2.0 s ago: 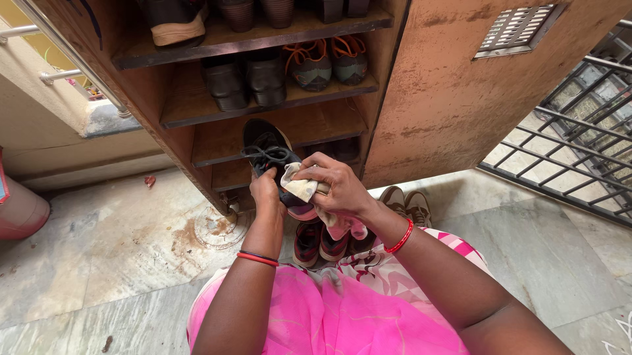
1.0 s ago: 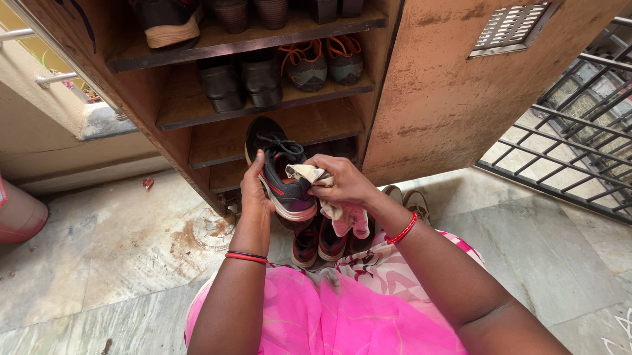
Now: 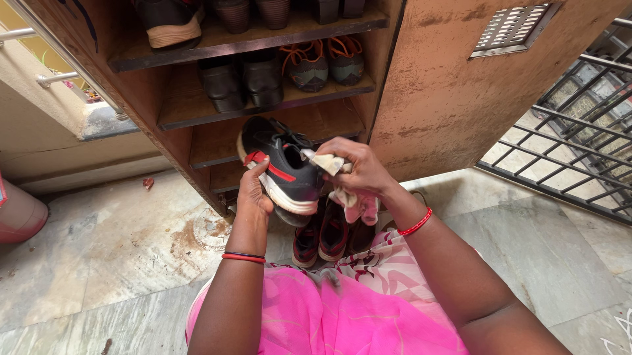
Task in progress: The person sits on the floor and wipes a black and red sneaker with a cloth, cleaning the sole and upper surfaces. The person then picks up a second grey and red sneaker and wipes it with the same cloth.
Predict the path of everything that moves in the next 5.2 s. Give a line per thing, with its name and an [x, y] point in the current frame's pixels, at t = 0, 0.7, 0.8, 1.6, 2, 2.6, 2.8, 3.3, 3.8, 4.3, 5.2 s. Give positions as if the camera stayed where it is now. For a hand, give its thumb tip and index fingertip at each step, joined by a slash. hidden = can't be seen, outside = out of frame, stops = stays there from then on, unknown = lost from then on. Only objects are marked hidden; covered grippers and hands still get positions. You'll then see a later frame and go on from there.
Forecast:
black and red sneaker: [279, 168] [269, 162] [269, 162] [269, 160] [275, 159] [276, 158] [268, 160] [275, 160] [284, 162] [296, 161] [307, 169]
white and pink cloth: [343, 187] [310, 175] [309, 174] [299, 175] [299, 170] [299, 172] [298, 180] [297, 177] [306, 169] [315, 162] [317, 154]
left hand: [267, 156]/[272, 153] [278, 157]/[274, 156] [270, 152]/[271, 156] [254, 151]/[262, 163] [264, 150]/[266, 161] [265, 150]/[265, 158] [255, 149]/[259, 158] [266, 151]/[263, 158] [281, 151]/[271, 156] [296, 154]/[278, 156] [310, 159]/[291, 158]
right hand: [326, 178]/[318, 158] [316, 183]/[301, 163] [309, 181]/[300, 162] [306, 185]/[291, 173] [307, 178]/[291, 165] [304, 181]/[291, 167] [305, 189]/[290, 179] [303, 186]/[291, 174] [308, 168]/[293, 155] [315, 158]/[301, 144] [321, 154]/[306, 135]

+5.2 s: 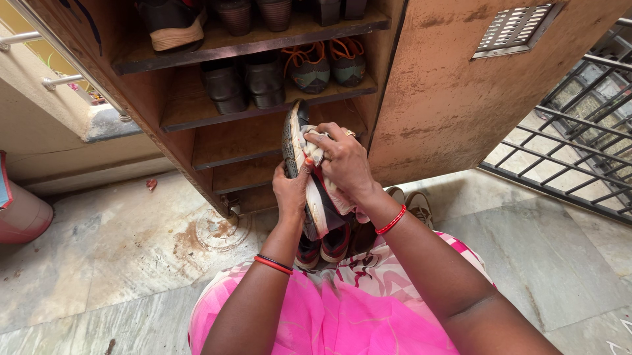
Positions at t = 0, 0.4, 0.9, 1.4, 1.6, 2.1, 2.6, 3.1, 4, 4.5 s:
black and red sneaker: [308, 170] [303, 168] [296, 167] [282, 164] [280, 163] [279, 162] [277, 161] [269, 159] [258, 160] [256, 162]
white and pink cloth: [318, 155] [314, 160] [313, 171] [304, 179] [303, 180] [303, 175] [308, 170] [301, 179] [296, 181] [299, 176]
left hand: [311, 160]/[293, 159] [298, 156]/[287, 159] [287, 154]/[280, 160] [269, 151]/[270, 161] [265, 151]/[267, 162] [264, 150]/[266, 160] [260, 151]/[268, 159] [247, 152]/[264, 159] [227, 159]/[251, 156] [221, 163]/[244, 156]
right hand: [322, 155]/[307, 136] [319, 165]/[304, 148] [323, 175]/[304, 162] [315, 186]/[297, 178] [316, 186]/[296, 180] [312, 181]/[298, 172] [318, 175]/[300, 164] [309, 186]/[294, 176] [304, 201]/[289, 181] [313, 186]/[291, 172]

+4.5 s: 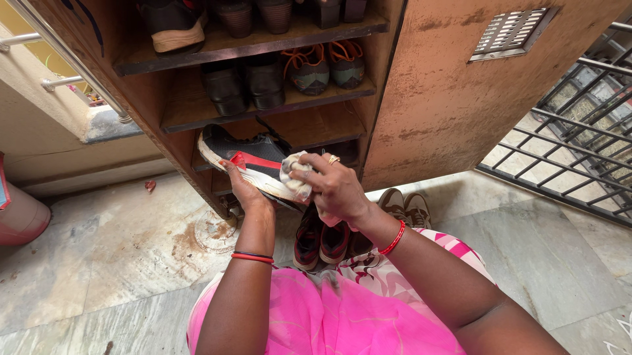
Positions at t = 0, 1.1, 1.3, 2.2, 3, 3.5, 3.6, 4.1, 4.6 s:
black and red sneaker: [255, 164] [253, 163] [257, 165] [279, 158] [285, 151] [281, 150] [281, 150] [276, 153] [275, 153]
left hand: [220, 164]/[243, 158] [215, 170]/[234, 162] [216, 171]/[239, 164] [247, 166]/[276, 153] [263, 162]/[287, 151] [260, 164]/[282, 147] [259, 165]/[281, 149] [254, 166]/[277, 148] [254, 164]/[274, 148]

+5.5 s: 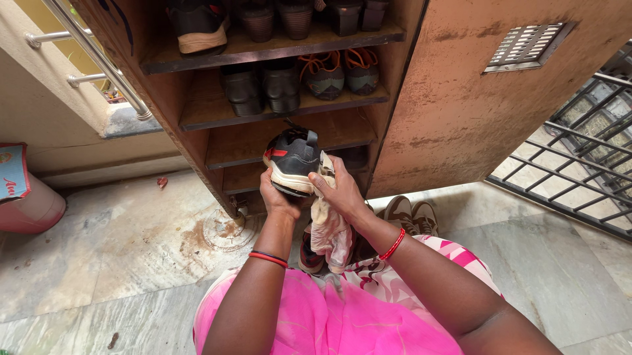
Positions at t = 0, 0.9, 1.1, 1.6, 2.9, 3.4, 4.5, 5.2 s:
black and red sneaker: [293, 160] [305, 157] [304, 157] [303, 158] [268, 174] [241, 182] [207, 168] [194, 123]
white and pink cloth: [329, 215] [338, 215] [337, 213] [332, 211] [304, 226] [285, 235] [242, 217] [228, 175]
left hand: [269, 167]/[290, 154] [283, 166]/[300, 161] [282, 168]/[293, 167] [282, 172]/[294, 169] [246, 189]/[256, 184] [221, 204]/[235, 193] [183, 177]/[198, 168] [164, 129]/[179, 125]
right hand: [311, 174]/[323, 158] [331, 159]/[323, 159] [329, 162]/[324, 158] [324, 174]/[326, 162] [290, 190]/[292, 178] [265, 201]/[266, 185] [219, 182]/[227, 165] [203, 135]/[220, 115]

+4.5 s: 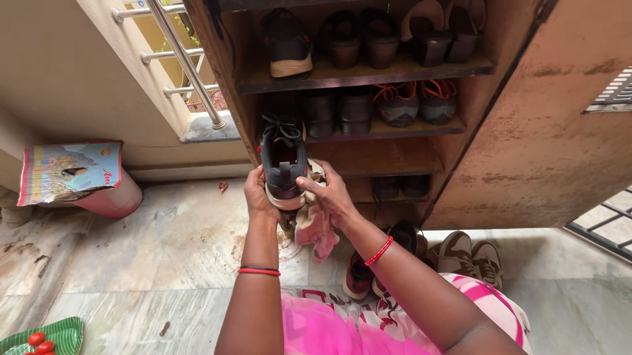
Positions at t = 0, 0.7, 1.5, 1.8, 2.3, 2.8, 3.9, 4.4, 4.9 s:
black and red sneaker: [282, 160] [278, 114] [282, 103] [281, 101] [277, 96] [275, 94] [282, 93] stops
white and pink cloth: [314, 217] [305, 172] [309, 153] [307, 158] [307, 155] [301, 155] [314, 171] [361, 196] [411, 226]
left hand: [260, 165]/[275, 159] [252, 117]/[264, 114] [274, 111]/[265, 111] [273, 111]/[265, 108] [263, 106]/[269, 104] [267, 106]/[261, 116] [293, 130]/[277, 126] [350, 152]/[348, 145] [408, 192]/[393, 194]
right hand: [299, 180]/[305, 161] [291, 130]/[306, 110] [295, 104]/[306, 96] [291, 119]/[306, 103] [284, 125]/[299, 98] [281, 119]/[301, 95] [304, 132]/[316, 111] [361, 165]/[367, 140] [417, 197]/[420, 173]

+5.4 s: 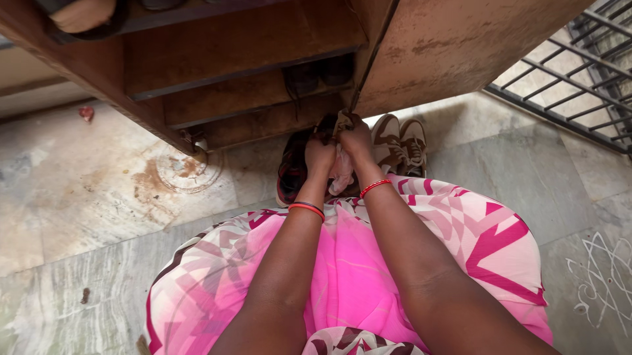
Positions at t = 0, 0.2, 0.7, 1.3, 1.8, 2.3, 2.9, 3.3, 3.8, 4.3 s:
white and pink cloth: [341, 161] [337, 159] [338, 141] [336, 109] [339, 99] [341, 97] [340, 102] [341, 103] [351, 92] [359, 103]
grey and red sneaker: [327, 138] [327, 138] [321, 115] [322, 83] [324, 73] [324, 73] [323, 81] [322, 85] [326, 74] [327, 82]
left hand: [333, 137]/[330, 137] [317, 135]/[310, 139] [316, 133]/[298, 127] [314, 107]/[298, 99] [308, 109]/[300, 97] [307, 107]/[298, 92] [306, 109]/[299, 92] [306, 111]/[299, 94] [316, 106]/[298, 85] [330, 111]/[300, 92]
right hand: [341, 133]/[344, 113] [344, 131]/[347, 114] [339, 121]/[347, 103] [324, 114]/[346, 84] [324, 107]/[349, 78] [329, 105]/[349, 84] [330, 106]/[350, 84] [332, 108]/[350, 82] [342, 100]/[354, 69] [350, 110]/[362, 76]

